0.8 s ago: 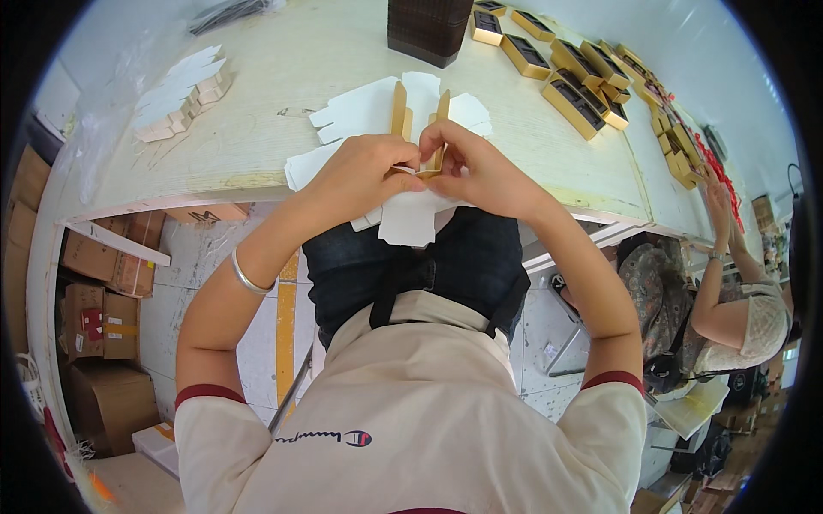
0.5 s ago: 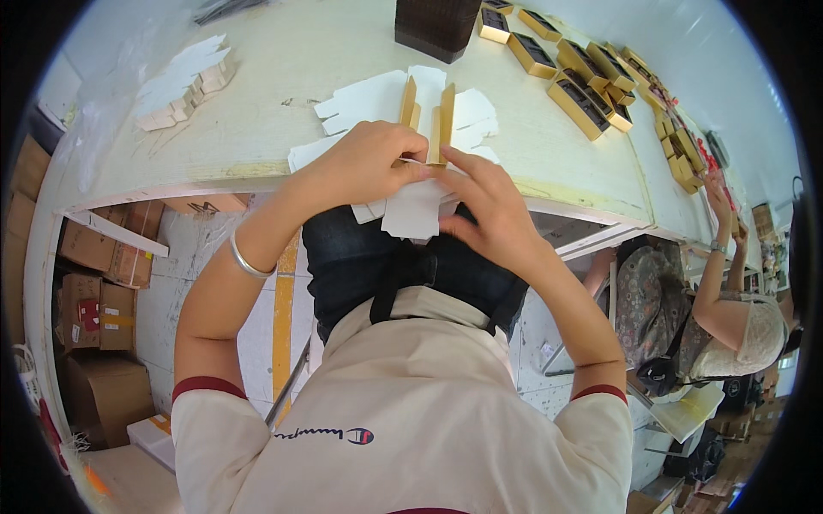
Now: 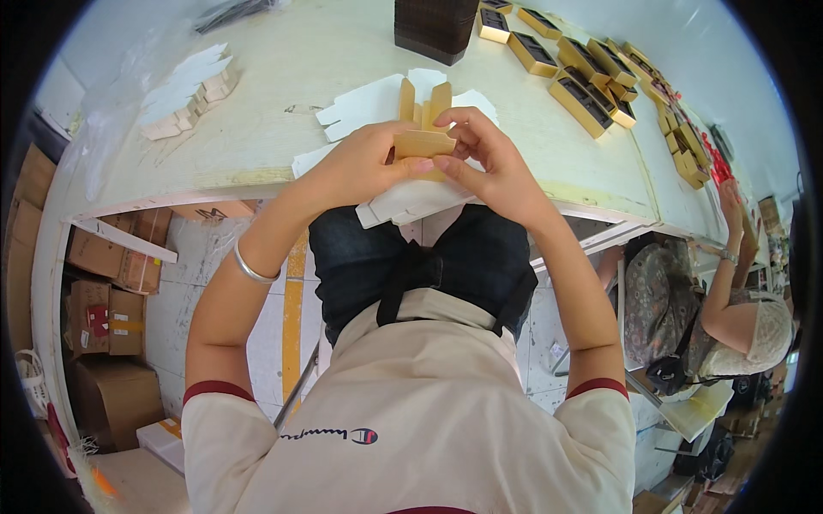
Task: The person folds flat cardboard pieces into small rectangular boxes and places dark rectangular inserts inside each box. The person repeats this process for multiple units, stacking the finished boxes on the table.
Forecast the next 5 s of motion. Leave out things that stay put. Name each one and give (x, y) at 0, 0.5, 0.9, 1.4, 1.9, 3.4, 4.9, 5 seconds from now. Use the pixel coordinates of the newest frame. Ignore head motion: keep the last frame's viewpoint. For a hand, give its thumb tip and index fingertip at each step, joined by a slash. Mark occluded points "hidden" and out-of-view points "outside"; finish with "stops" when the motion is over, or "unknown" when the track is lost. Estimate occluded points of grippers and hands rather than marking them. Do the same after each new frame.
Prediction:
gold cardboard box: (424, 126) (426, 126) (437, 130) (416, 140) (414, 147) (412, 127) (418, 140) (418, 142)
left hand: (431, 164)/(422, 141) (424, 148)/(418, 137) (409, 177)/(403, 170) (410, 194)/(406, 169) (385, 190)/(385, 167) (422, 178)/(408, 166) (394, 176)/(394, 112) (393, 180)/(392, 113)
right hand: (434, 162)/(436, 128) (430, 164)/(434, 149) (447, 173)/(437, 156) (452, 181)/(442, 159) (445, 182)/(443, 161) (429, 173)/(423, 159) (455, 102)/(447, 104) (457, 124)/(443, 115)

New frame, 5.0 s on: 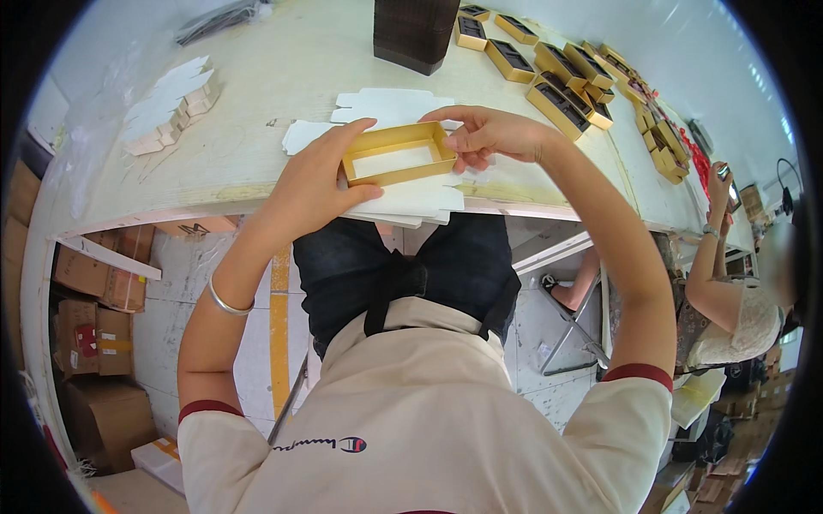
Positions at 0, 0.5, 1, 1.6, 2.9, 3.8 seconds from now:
gold cardboard box: (399, 153) (399, 151) (406, 157) (419, 172) (409, 170) (562, 82)
dark rectangular insert: hidden outside outside (460, 164) (413, 161) (564, 77)
left hand: (375, 191)/(372, 125) (377, 189)/(367, 122) (377, 196)/(365, 126) (391, 197)/(398, 127) (403, 200)/(426, 134) (358, 215)/(370, 156)
right hand: (437, 134)/(422, 124) (447, 6)/outside outside (462, 123)/(477, 147) (415, 211)/(433, 156) (549, 90)/(552, 65)

